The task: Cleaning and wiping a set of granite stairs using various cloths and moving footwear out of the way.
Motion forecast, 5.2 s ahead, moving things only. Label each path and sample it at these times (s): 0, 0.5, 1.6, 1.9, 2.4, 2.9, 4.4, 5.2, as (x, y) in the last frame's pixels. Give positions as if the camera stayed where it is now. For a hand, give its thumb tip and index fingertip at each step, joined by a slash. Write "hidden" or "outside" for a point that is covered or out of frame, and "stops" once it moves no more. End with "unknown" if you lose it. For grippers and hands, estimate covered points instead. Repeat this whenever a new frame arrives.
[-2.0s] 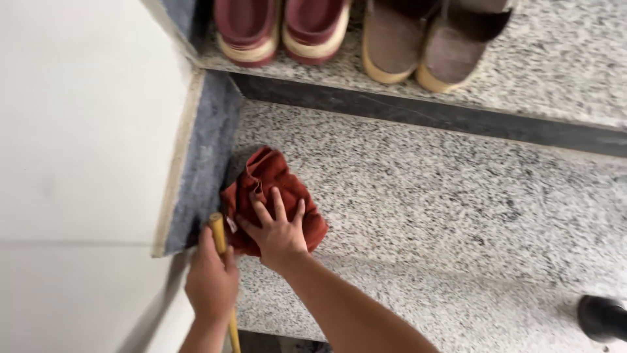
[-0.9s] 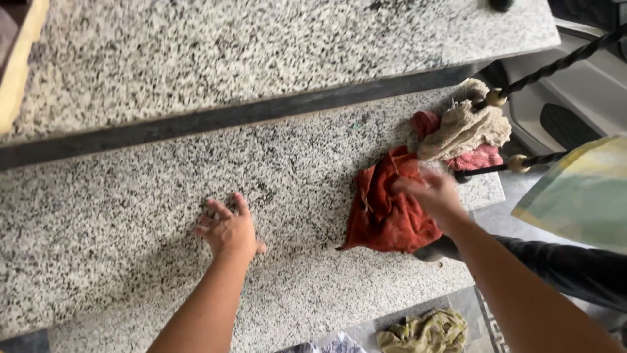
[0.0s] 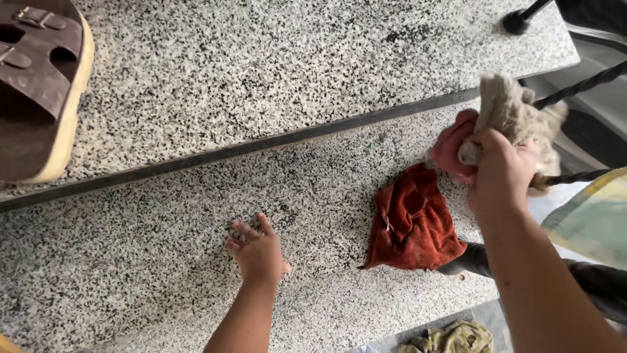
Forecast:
rust-red cloth: (411, 224) (411, 224) (413, 176) (412, 173) (430, 181) (407, 170) stops
bunch of pink and beige towels: (500, 132) (89, 153) (182, 213) stops
left hand: (290, 269)/(257, 210) (295, 256)/(265, 219) (254, 245)/(242, 185) (254, 246)/(241, 190) (254, 246)/(238, 191) (256, 245)/(243, 184) stops
right hand: (480, 134)/(481, 122) (92, 188)/(89, 171) (418, 157)/(399, 142) (397, 173)/(403, 147) (408, 200)/(412, 174) (373, 156)/(370, 145) (370, 146)/(374, 150) (369, 149)/(369, 148)

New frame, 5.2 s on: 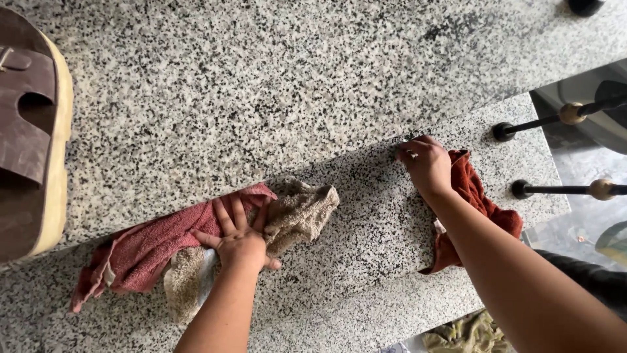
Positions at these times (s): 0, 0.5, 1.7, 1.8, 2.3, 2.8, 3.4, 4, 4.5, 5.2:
rust-red cloth: (472, 208) (472, 208) (472, 208) (472, 208) (472, 208) (472, 208) (472, 208) (472, 208) (472, 208) (459, 207)
left hand: (282, 270)/(263, 205) (283, 271)/(262, 206) (283, 272)/(263, 208) (280, 272)/(263, 207) (283, 270)/(264, 205) (285, 272)/(265, 206) (284, 271)/(265, 201) (401, 243)/(398, 227) (413, 238)/(413, 239) (302, 200)/(302, 201)
right hand: (397, 153)/(396, 152) (416, 145)/(414, 146) (397, 154)/(396, 152) (406, 154)/(405, 152) (400, 148)/(400, 152) (403, 150)/(402, 151) (416, 158)/(414, 152) (413, 222)/(415, 216) (403, 195)/(400, 171) (429, 171)/(445, 143)

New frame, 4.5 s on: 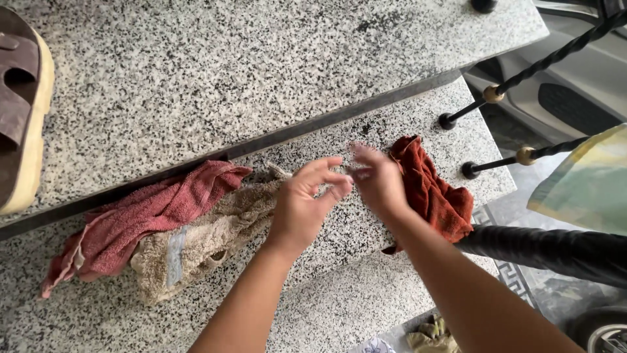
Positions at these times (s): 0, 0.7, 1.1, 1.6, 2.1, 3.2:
rust-red cloth: (433, 191) (414, 187) (353, 205) (360, 197) (470, 184) (459, 163)
left hand: (348, 184)/(350, 187) (268, 184)/(269, 186) stops
right hand: (354, 168)/(351, 147) (384, 154)/(396, 129) (339, 186)/(312, 175) (320, 189)/(337, 171) (445, 201)/(450, 180) (473, 144)/(480, 150)

